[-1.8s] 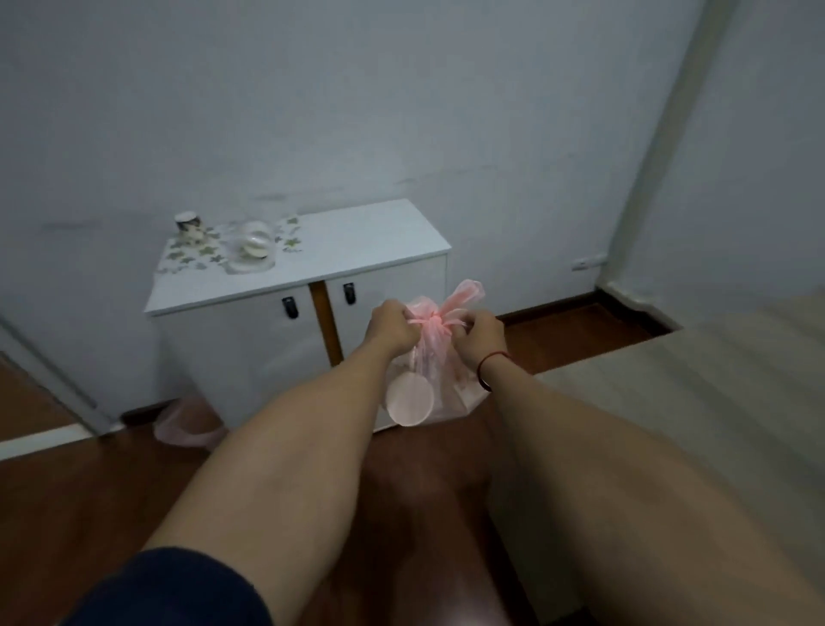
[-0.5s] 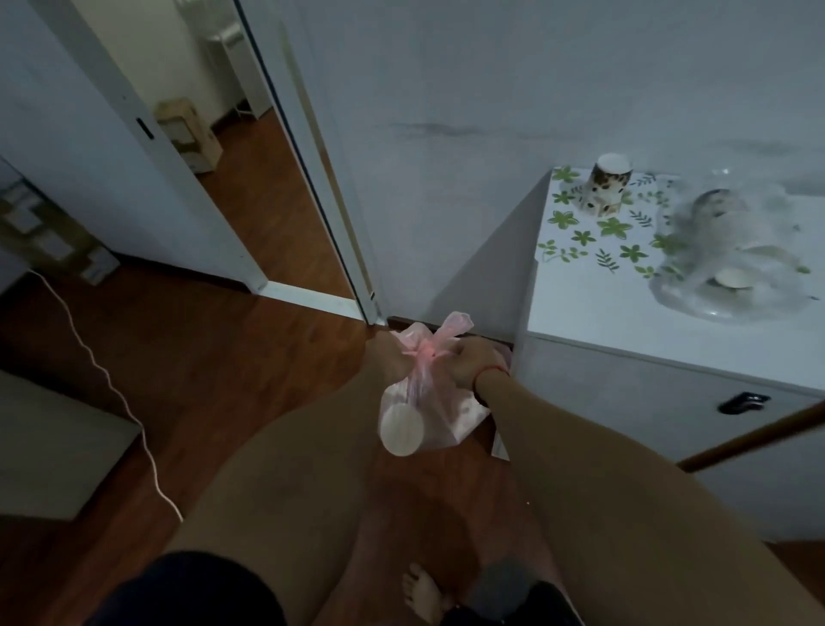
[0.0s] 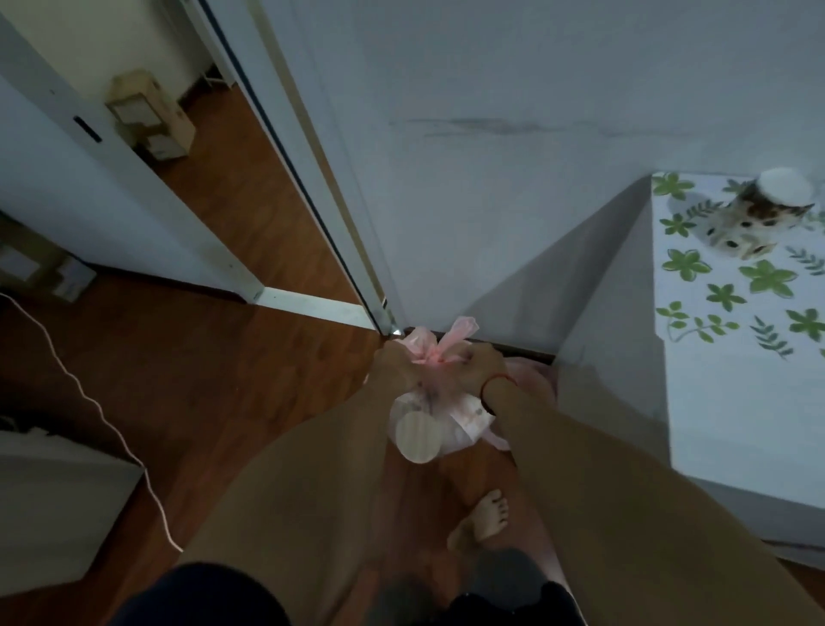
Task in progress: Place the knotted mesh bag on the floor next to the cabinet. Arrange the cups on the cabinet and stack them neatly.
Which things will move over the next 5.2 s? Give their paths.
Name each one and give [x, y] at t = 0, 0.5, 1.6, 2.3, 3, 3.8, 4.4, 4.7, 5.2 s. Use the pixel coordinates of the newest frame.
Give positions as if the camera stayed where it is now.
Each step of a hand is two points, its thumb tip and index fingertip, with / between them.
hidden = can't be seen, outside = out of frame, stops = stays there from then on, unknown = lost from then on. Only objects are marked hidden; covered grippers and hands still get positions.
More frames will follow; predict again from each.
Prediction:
knotted pink bag: [437, 399] [430, 352] [454, 360] [455, 368] [455, 368] hidden hidden hidden hidden
right hand: [439, 356]/[448, 365] [446, 333]/[445, 335] [469, 350]/[468, 353] [476, 315]/[481, 324] [490, 212]/[513, 212] outside outside outside outside

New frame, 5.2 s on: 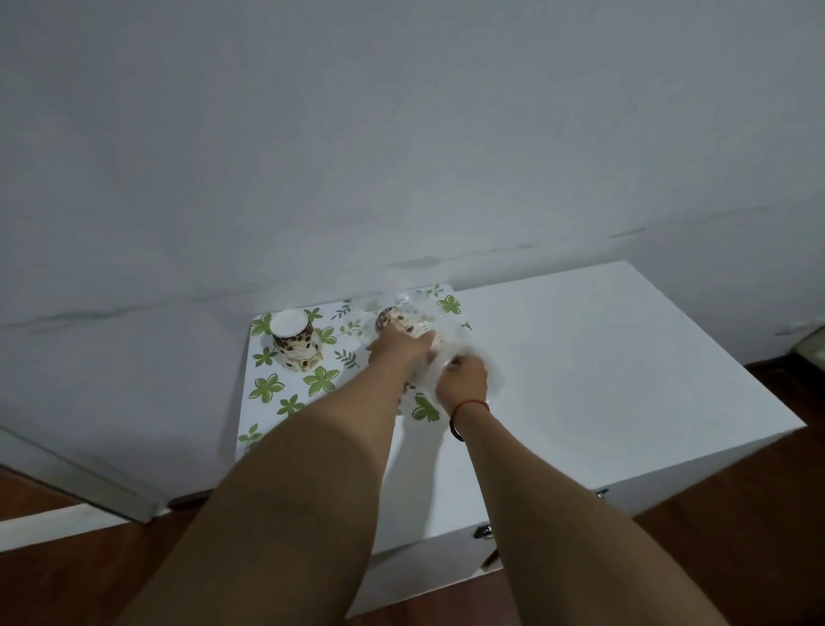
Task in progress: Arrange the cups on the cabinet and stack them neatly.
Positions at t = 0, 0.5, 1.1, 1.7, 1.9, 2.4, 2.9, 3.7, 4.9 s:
clear plastic cup packaging: [428, 341] [434, 349] [419, 340] [416, 321] [418, 318] [426, 321] [427, 313] [434, 312] [434, 312]
stack of patterned paper cups: [438, 352] [455, 380] [447, 358] [446, 351] [441, 346] [447, 343] [448, 339] [459, 387] [304, 305]
stack of patterned paper cups: [398, 323] [414, 321] [405, 327] [407, 307] [410, 302] [417, 301] [434, 315] stops
left hand: [433, 331]/[394, 332] [447, 328]/[419, 311] [426, 352]/[405, 322] [433, 323]/[419, 307] [432, 320]/[420, 303] [435, 319]/[427, 301] [430, 360]/[444, 364] [421, 348]/[411, 367] [259, 262]/[301, 300]
right hand: [454, 373]/[445, 381] [457, 386]/[489, 404] [474, 377]/[466, 361] [437, 362]/[456, 343] [427, 357]/[453, 342] [425, 351]/[455, 343] [436, 350]/[467, 340] [456, 366]/[482, 368] [284, 349]/[306, 290]

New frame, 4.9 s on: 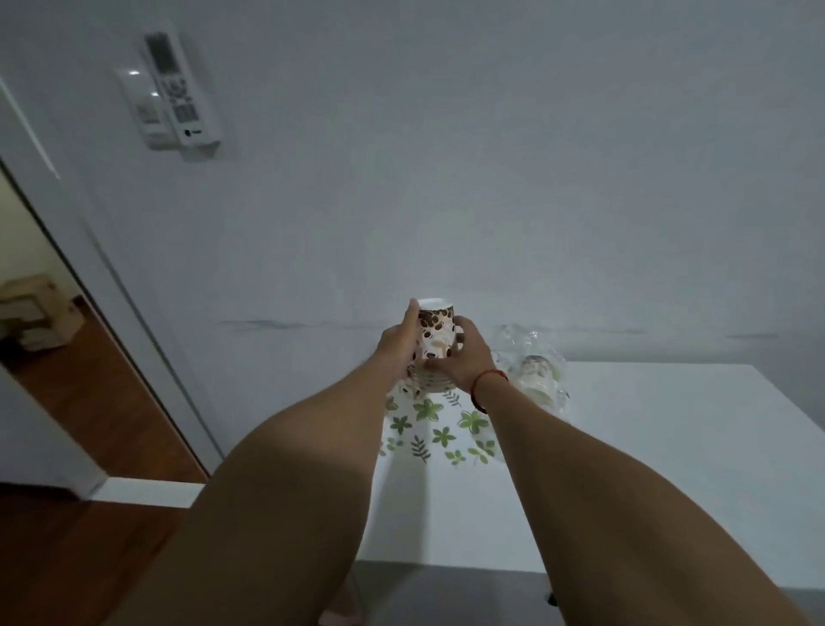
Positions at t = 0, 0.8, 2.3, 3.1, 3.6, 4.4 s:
clear plastic cup packaging: [534, 370] [534, 370] [531, 376] [554, 375] [553, 376] [550, 386]
stack of patterned paper cups: [436, 338] [414, 346] [414, 360] stops
stack of patterned paper cups: [538, 381] [538, 381] [538, 381] [554, 365] [554, 375] [565, 411]
left hand: [417, 300]/[436, 333] [397, 314]/[407, 333] [532, 363]/[513, 359] [541, 371]/[536, 386] [529, 388]/[517, 381] [538, 399]/[530, 393]
right hand: [420, 364]/[442, 326] [401, 350]/[422, 333] [539, 418]/[556, 423] [557, 401]/[551, 396] [558, 395]/[556, 401] [564, 424]/[575, 436]

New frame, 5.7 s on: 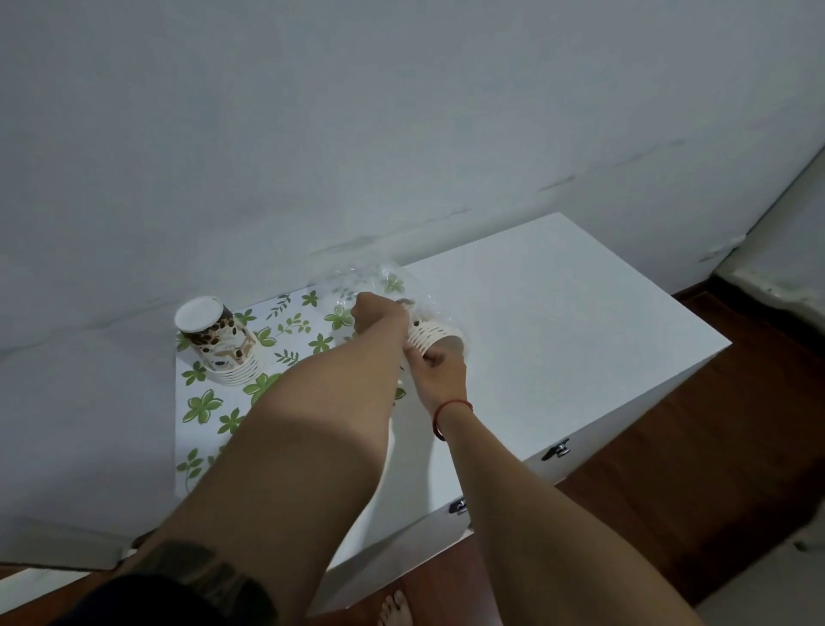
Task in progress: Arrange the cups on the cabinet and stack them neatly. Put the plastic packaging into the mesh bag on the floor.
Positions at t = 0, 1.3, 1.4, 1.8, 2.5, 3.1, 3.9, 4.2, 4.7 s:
clear plastic cup packaging: [393, 299] [383, 322] [383, 322] [383, 322] [383, 322] [383, 322] [383, 322] [383, 322] [401, 323]
stack of patterned paper cups: [428, 333] [431, 387] [430, 396] [425, 391] [167, 257] [197, 314] stops
left hand: [397, 312]/[381, 312] [417, 360]/[414, 381] [411, 366]/[426, 386] [400, 358]/[420, 379] [93, 201]/[153, 221] [144, 287]/[176, 291] [275, 245]/[260, 234] [361, 265]/[342, 256] [386, 281]/[349, 237]
right hand: [407, 347]/[435, 369] [429, 368]/[451, 363] [429, 376]/[436, 377] [423, 359]/[427, 364] [142, 278]/[183, 219] [184, 336]/[208, 302] [357, 306]/[372, 281] [409, 295]/[444, 277] [438, 326]/[426, 318]

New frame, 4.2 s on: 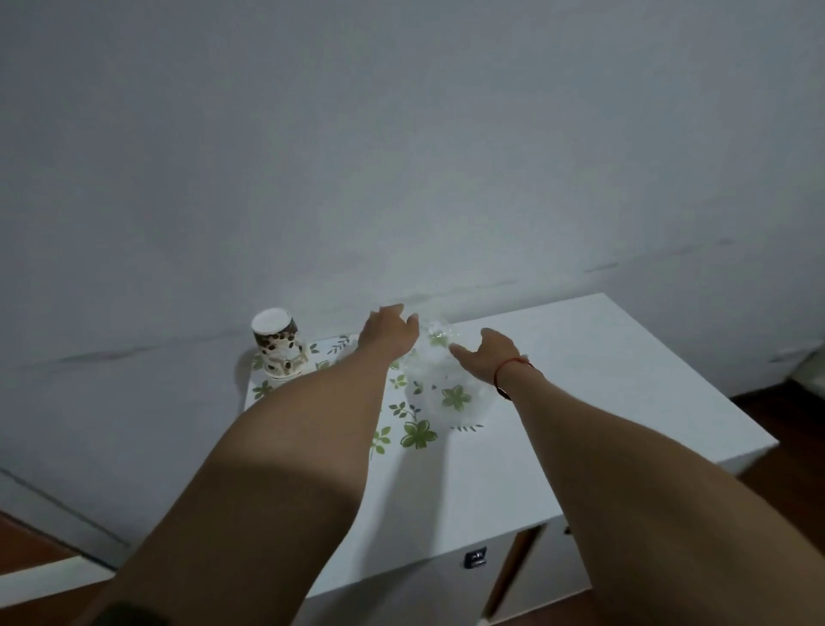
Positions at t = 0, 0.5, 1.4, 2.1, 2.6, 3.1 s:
clear plastic cup packaging: [445, 381] [442, 369] [455, 304] [88, 328] [103, 413] [237, 542]
left hand: [415, 315]/[400, 306] [434, 332]/[407, 292] [416, 283]/[408, 295] [58, 306]/[92, 321] [79, 401]/[109, 414] [221, 541]/[228, 550]
right hand: [452, 344]/[484, 334] [475, 378]/[465, 370] [492, 315]/[496, 294] [173, 315]/[184, 298] [167, 410]/[175, 398] [270, 537]/[273, 530]

